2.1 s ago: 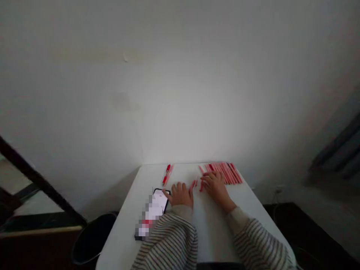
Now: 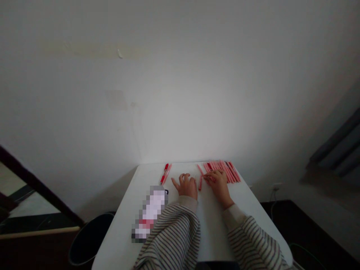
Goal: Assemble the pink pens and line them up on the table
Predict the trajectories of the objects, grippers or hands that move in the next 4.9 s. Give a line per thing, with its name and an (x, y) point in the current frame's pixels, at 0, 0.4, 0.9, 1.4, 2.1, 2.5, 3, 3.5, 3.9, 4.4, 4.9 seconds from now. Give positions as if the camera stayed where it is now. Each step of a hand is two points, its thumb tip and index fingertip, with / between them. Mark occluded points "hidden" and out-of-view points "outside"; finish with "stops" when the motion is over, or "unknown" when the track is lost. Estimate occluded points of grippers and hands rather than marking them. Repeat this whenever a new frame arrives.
short translucent pink tube: (200, 184) (200, 184) (200, 184) (200, 184) (200, 184) (200, 184) (200, 184) (199, 185) (198, 185) (203, 176) (201, 179)
right hand: (205, 176)/(205, 176) (206, 176)/(205, 175) (205, 177)/(204, 175) (204, 178)/(202, 177) (201, 179)/(200, 179) (202, 179)/(200, 178) (206, 179)/(201, 174) (203, 182)/(198, 180) (201, 184)/(197, 183) (207, 176)/(205, 174) (205, 177)/(203, 176)

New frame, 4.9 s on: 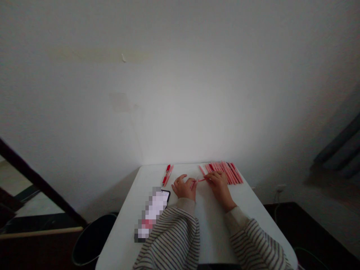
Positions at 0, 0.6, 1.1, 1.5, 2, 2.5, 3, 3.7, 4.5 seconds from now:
thin pen refill with red tip: hidden hidden hidden hidden hidden hidden hidden (213, 179) (205, 178)

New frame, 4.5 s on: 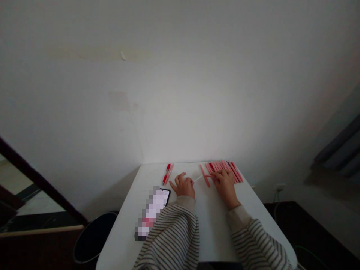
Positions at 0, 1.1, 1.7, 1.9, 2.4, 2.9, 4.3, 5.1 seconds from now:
right hand: (214, 176)/(210, 174) (206, 180)/(203, 179) (209, 180)/(205, 178) (209, 178)/(207, 176) (212, 177)/(210, 174) (214, 176)/(211, 174) (213, 176)/(210, 174) (210, 177)/(208, 175)

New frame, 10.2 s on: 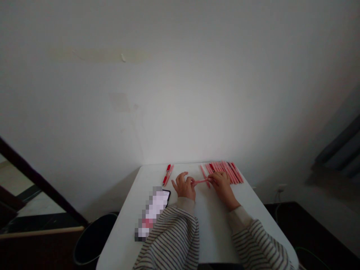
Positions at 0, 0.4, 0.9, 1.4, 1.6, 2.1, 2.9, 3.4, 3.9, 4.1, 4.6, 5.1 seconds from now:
pink pen (barrel): (201, 181) (201, 180) (201, 181) (202, 179) (202, 178) (202, 178) (202, 179) (202, 178) (203, 177) (204, 177) (206, 176) (217, 169)
left hand: (193, 183)/(194, 182) (194, 182)/(193, 182) (193, 184)/(194, 183) (193, 182)/(191, 179) (192, 182)/(191, 180) (192, 181)/(190, 179) (194, 182)/(192, 182) (193, 178)/(190, 179) (194, 180)/(192, 180) (197, 182)/(195, 183) (201, 186)/(199, 186) (204, 190)/(202, 186)
right hand: (208, 179)/(208, 179) (208, 179)/(208, 174) (209, 178)/(208, 179) (210, 177)/(210, 175) (210, 177)/(209, 175) (211, 176)/(209, 174) (210, 176)/(209, 174) (210, 178)/(209, 176) (213, 175)/(210, 172) (213, 173)/(211, 167) (208, 173)/(213, 170) (219, 167)/(219, 165)

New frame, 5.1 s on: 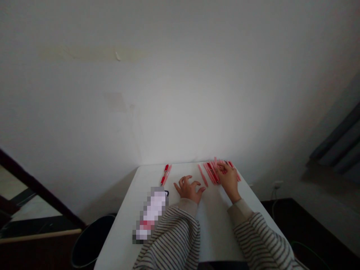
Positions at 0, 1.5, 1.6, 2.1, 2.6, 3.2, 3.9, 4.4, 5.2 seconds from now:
pink pen: (167, 175) (167, 175) (167, 175) (167, 175) (167, 175) (171, 173) (170, 173) (182, 172) (196, 182)
left hand: (203, 189)/(200, 186) (195, 188)/(194, 183) (195, 188)/(194, 183) (195, 188)/(193, 183) (192, 187)/(190, 182) (169, 182)/(167, 178) (166, 178)/(165, 179) (175, 178)/(174, 175) (189, 184)/(190, 182)
right hand: (217, 166)/(217, 164) (212, 171)/(210, 164) (206, 174)/(203, 167) (198, 182)/(195, 181) (198, 182)/(196, 181) (201, 183)/(197, 182) (201, 183)/(197, 182) (203, 181)/(199, 176) (203, 180)/(200, 175)

